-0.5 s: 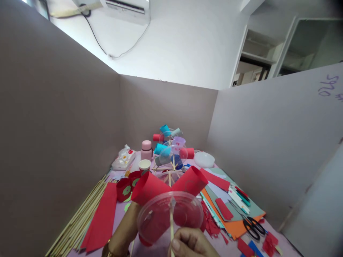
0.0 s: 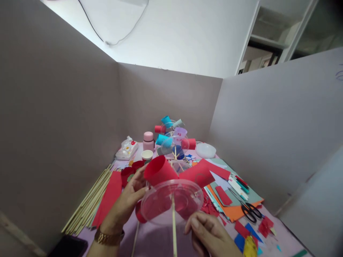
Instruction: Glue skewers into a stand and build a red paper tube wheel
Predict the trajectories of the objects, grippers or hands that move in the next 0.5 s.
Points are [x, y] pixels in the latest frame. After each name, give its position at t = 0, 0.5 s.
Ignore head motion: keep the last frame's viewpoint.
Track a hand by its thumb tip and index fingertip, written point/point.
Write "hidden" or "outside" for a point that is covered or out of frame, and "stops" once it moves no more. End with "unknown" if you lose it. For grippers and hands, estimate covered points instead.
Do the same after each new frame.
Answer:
left hand: [151, 184]/[150, 164] [125, 205]/[125, 198]
right hand: [191, 220]/[185, 238] [214, 218]/[210, 228]

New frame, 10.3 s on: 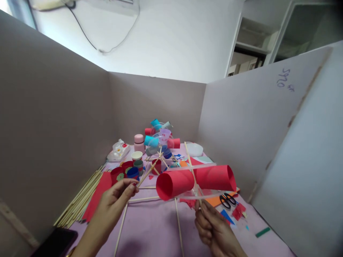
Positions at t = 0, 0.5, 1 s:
red paper tube wheel with clear lids and skewer axle: [195, 181] [180, 183] [165, 186]
left hand: [138, 183]/[139, 183] [149, 177]/[156, 175] unknown

